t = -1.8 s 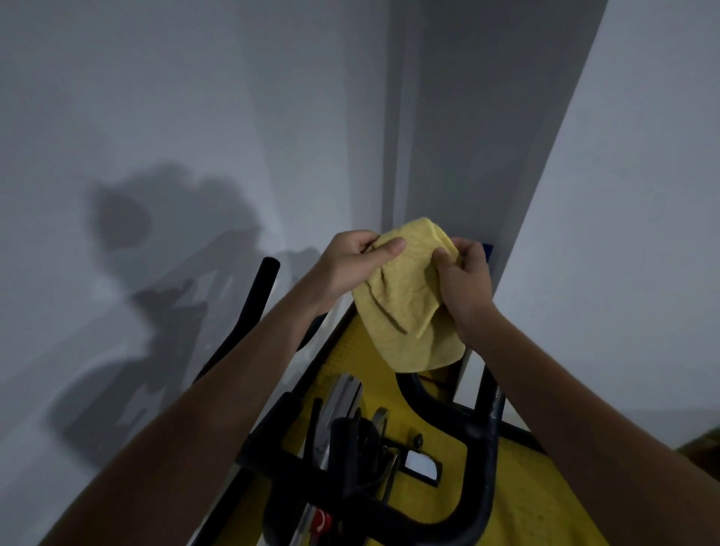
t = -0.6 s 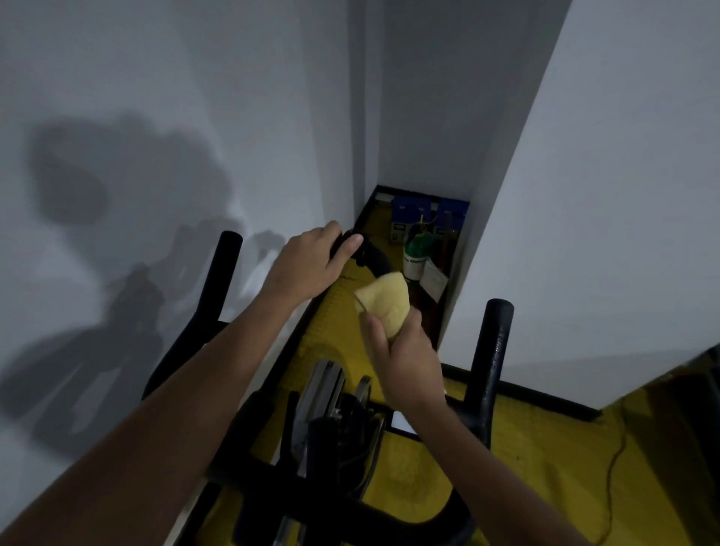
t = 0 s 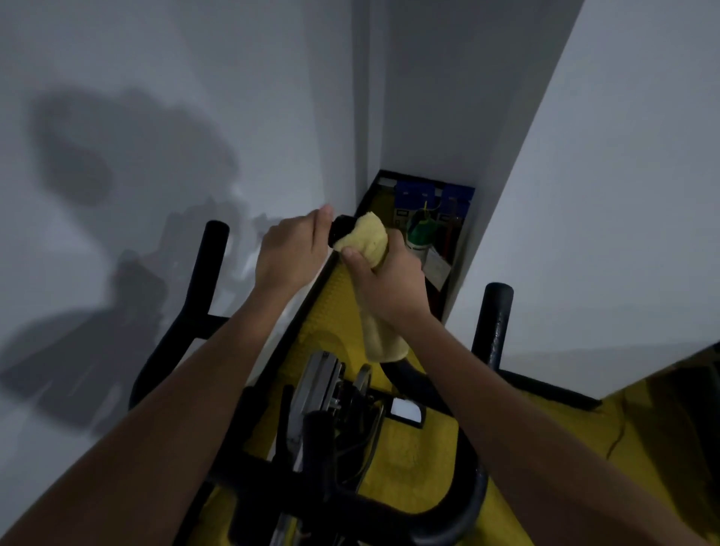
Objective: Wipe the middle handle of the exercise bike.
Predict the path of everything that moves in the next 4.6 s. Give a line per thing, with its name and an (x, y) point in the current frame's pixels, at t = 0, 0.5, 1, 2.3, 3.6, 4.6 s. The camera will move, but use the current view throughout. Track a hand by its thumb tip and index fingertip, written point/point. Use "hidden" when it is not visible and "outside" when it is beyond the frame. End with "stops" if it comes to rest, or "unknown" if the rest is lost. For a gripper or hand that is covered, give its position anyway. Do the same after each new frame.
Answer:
yellow cleaning cloth: (369, 245) (389, 311) (375, 306) (379, 356) (406, 393) (518, 346)
left hand: (325, 206)/(319, 238) (331, 210)/(320, 242) (345, 222)/(337, 221) (396, 252)/(386, 264) (401, 254)/(391, 266) (456, 291)/(447, 302)
right hand: (348, 245)/(372, 238) (370, 328)/(396, 336) (378, 265)/(379, 276) (410, 287)/(380, 322) (416, 348)/(423, 384) (567, 314)/(534, 301)

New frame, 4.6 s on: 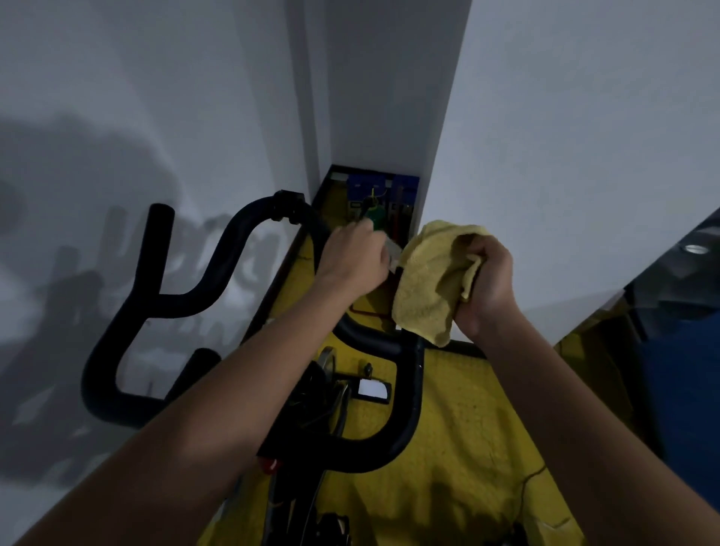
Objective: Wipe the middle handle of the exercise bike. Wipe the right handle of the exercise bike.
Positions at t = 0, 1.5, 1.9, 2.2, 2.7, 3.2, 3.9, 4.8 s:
yellow cleaning cloth: (432, 279) (410, 292) (417, 329) (403, 416) (436, 336) (492, 305) (402, 327) (406, 333)
left hand: (383, 244)/(378, 256) (339, 247)/(333, 265) (342, 254)/(333, 272) (342, 254)/(334, 271) (339, 251)/(330, 265) stops
right hand: (466, 247)/(440, 239) (401, 268)/(414, 288) (400, 311)/(409, 338) (400, 386)/(393, 409) (466, 296)/(471, 305) (493, 281)/(507, 285) (432, 288)/(435, 284) (437, 303)/(435, 322)

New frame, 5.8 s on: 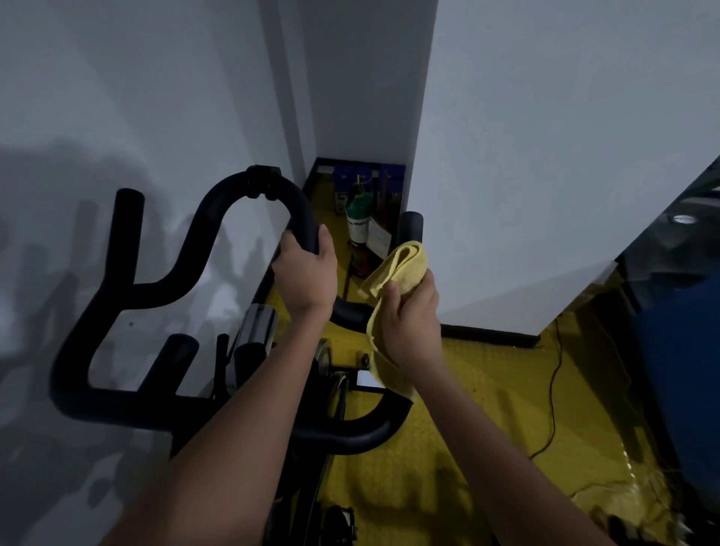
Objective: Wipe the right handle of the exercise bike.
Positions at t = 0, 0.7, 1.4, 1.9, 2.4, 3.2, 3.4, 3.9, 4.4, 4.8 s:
yellow cleaning cloth: (388, 295) (394, 275) (386, 349) (400, 240) (402, 320) (398, 242) (397, 279) (388, 390) (395, 250) (392, 359)
right hand: (393, 279)/(422, 265) (402, 254)/(410, 267) (402, 304)/(405, 318) (392, 222)/(413, 212) (398, 286)/(386, 305) (380, 229)/(411, 220) (390, 238)/(390, 253) (399, 339)/(404, 333) (388, 229)/(399, 242) (396, 311)/(387, 333)

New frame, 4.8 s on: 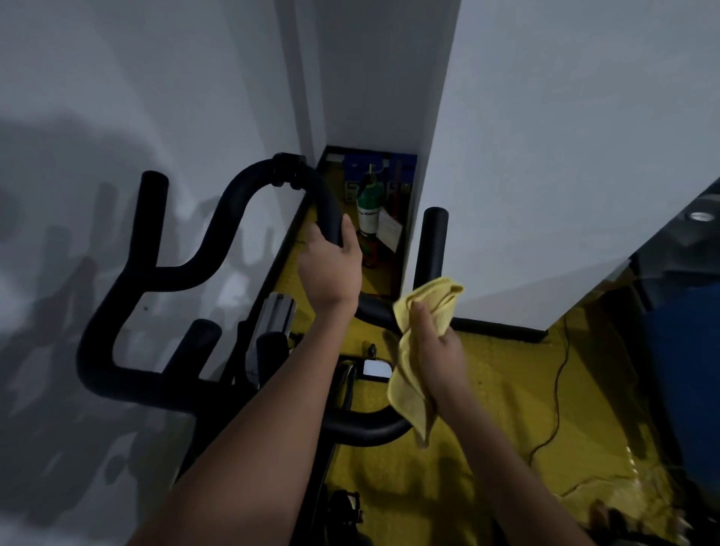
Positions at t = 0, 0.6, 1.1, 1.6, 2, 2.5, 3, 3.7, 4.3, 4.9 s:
yellow cleaning cloth: (409, 351) (410, 259) (422, 262) (407, 390) (411, 262) (417, 256) (409, 387) (418, 306) (409, 302) (430, 308)
right hand: (416, 303)/(404, 325) (405, 234)/(424, 243) (407, 227)/(398, 244) (418, 339)/(408, 345) (405, 224)/(417, 228) (413, 214)/(407, 232) (422, 328)/(405, 345) (416, 256)/(406, 277) (410, 253)/(417, 266) (422, 248)/(443, 256)

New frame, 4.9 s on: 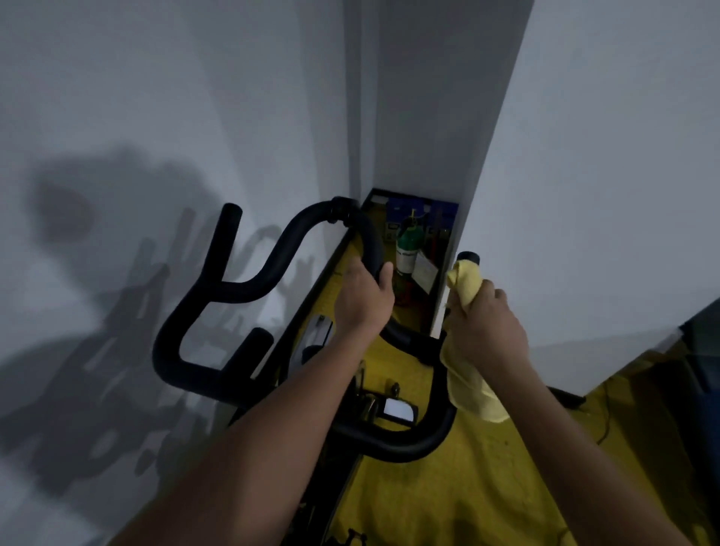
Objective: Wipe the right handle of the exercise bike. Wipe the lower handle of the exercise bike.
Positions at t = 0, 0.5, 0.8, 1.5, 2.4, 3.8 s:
yellow cleaning cloth: (459, 343) (346, 306) (296, 350) (303, 341) (336, 417) (327, 418)
left hand: (387, 260)/(369, 268) (290, 266)/(283, 275) (241, 314)/(241, 348) (254, 328)/(249, 349) (258, 328)/(249, 348) (244, 330)/(247, 340)
right hand: (456, 288)/(475, 298) (330, 255)/(335, 257) (267, 308)/(279, 313) (288, 339)/(299, 339) (316, 441)/(339, 441) (291, 415)/(323, 427)

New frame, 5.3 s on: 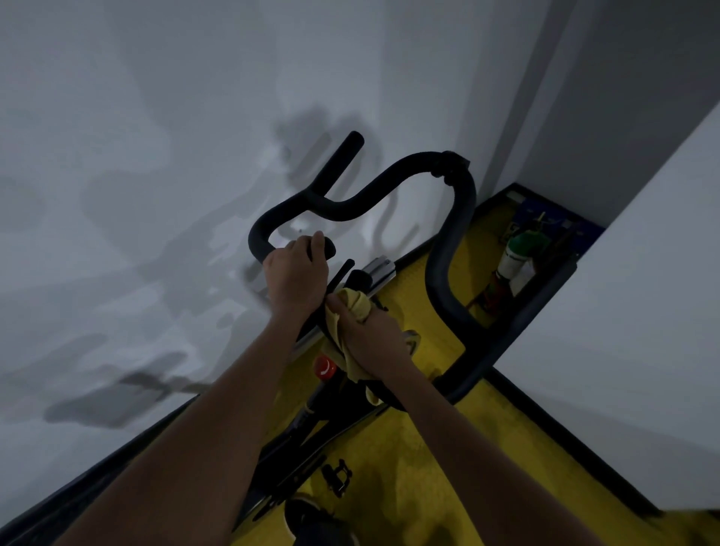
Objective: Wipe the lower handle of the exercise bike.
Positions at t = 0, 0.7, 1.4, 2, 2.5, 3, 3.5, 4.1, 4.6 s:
yellow cleaning cloth: (347, 329) (346, 325) (357, 359) (369, 371) (353, 348) (343, 324) (345, 332) (346, 329) (361, 363)
right hand: (333, 297)/(347, 332) (336, 295)/(346, 327) (339, 354)/(357, 351) (356, 379)/(372, 364) (335, 341)/(349, 352) (324, 301)/(339, 339) (332, 315)/(345, 342) (330, 311)/(346, 343) (348, 361)/(358, 357)

